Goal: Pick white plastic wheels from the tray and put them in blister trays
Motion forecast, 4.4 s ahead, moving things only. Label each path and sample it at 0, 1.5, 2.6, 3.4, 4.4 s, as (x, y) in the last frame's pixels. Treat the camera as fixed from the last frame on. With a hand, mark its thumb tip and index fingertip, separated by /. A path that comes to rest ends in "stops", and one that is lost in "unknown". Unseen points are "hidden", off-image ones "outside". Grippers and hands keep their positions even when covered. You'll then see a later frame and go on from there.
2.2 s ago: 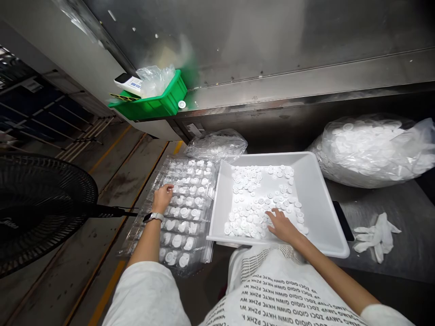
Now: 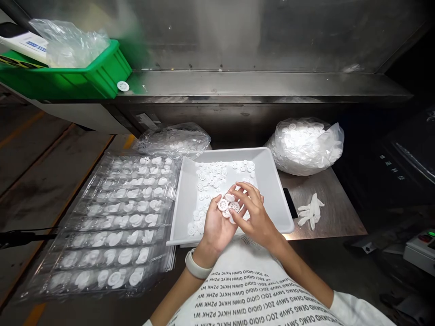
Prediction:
small bunch of white plastic wheels: (228, 206) (236, 214) (234, 208) stops
left hand: (225, 194)/(236, 186) (233, 204)/(234, 189) (232, 211)/(233, 187) stops
right hand: (232, 209)/(229, 193) (246, 222)/(248, 212) (245, 222)/(245, 225) (244, 209)/(245, 207) (249, 214)/(246, 198)

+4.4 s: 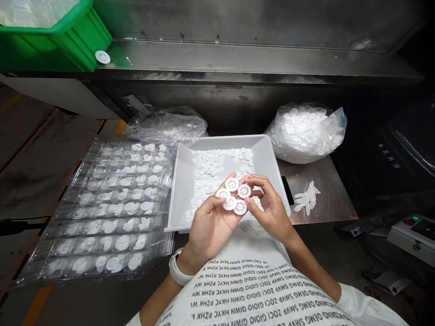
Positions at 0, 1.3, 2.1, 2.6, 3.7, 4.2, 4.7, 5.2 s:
left hand: (229, 195)/(232, 173) (215, 185)/(235, 175) (219, 187)/(236, 175) (221, 187)/(238, 176) (225, 189)/(237, 174) (231, 192)/(239, 173) stops
right hand: (247, 200)/(244, 184) (247, 202)/(243, 187) (247, 201)/(245, 186) (247, 200)/(247, 186) (239, 213)/(234, 212) (235, 212)/(236, 199) stops

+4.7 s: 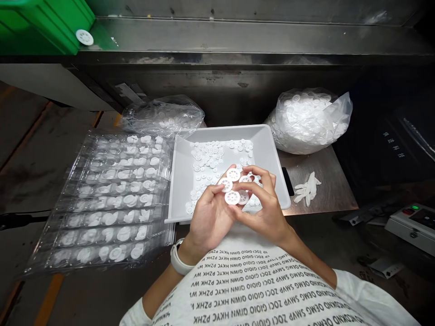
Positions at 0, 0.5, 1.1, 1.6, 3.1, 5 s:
small bunch of white plastic wheels: (234, 186) (235, 185) (235, 186) (233, 187) (249, 170) (217, 192)
left hand: (227, 182)/(236, 162) (227, 183)/(235, 161) (227, 182)/(235, 162) (232, 191)/(232, 162) (254, 175)/(252, 145) (212, 176)/(222, 177)
right hand: (233, 204)/(233, 191) (235, 204)/(235, 190) (233, 204)/(234, 190) (241, 203)/(242, 190) (265, 153)/(243, 141) (219, 190)/(212, 194)

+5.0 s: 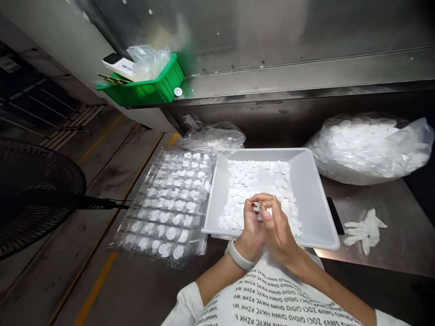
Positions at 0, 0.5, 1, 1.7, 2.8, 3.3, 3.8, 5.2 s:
small bunch of white plastic wheels: (259, 211) (167, 173) hidden hidden hidden hidden hidden hidden
large handful of white plastic wheels: hidden hidden hidden hidden hidden hidden (260, 217) (265, 204)
left hand: (253, 194)/(262, 196) (169, 162)/(171, 164) (174, 161)/(171, 163) (174, 161)/(170, 160) (175, 169)/(173, 167) (232, 200)/(230, 196) (257, 201)/(260, 201) (261, 194)/(266, 186)
right hand: (265, 210)/(257, 212) (282, 211)/(276, 218) (279, 215)/(275, 222) (271, 215)/(271, 223) (269, 218)/(272, 226) (277, 218)/(280, 216) (257, 213)/(257, 211) (273, 206)/(273, 203)

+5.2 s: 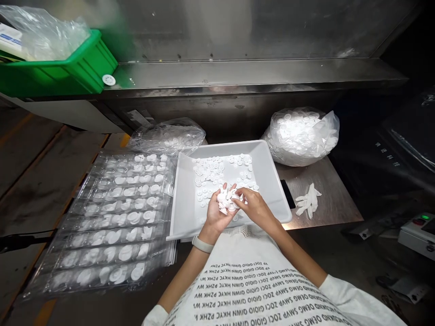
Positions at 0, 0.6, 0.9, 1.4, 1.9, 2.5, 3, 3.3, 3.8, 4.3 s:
large handful of white plastic wheels: (228, 199) (228, 201) (229, 203) (230, 208) (232, 209) (230, 211) (231, 209) (231, 209) (229, 212) (234, 208)
left hand: (223, 190)/(228, 182) (222, 191)/(228, 183) (225, 193)/(228, 182) (224, 193)/(232, 181) (227, 195)/(235, 183) (226, 197)/(235, 182) (225, 196)/(233, 182) (222, 198)/(233, 183) (226, 196)/(238, 193) (226, 197)/(237, 185)
right hand: (235, 199)/(235, 196) (241, 196)/(235, 195) (238, 201)/(235, 194) (237, 203)/(234, 201) (238, 198)/(234, 188) (238, 197)/(234, 184) (257, 197)/(248, 191) (253, 198)/(249, 186) (225, 210)/(225, 188) (251, 202)/(246, 189)

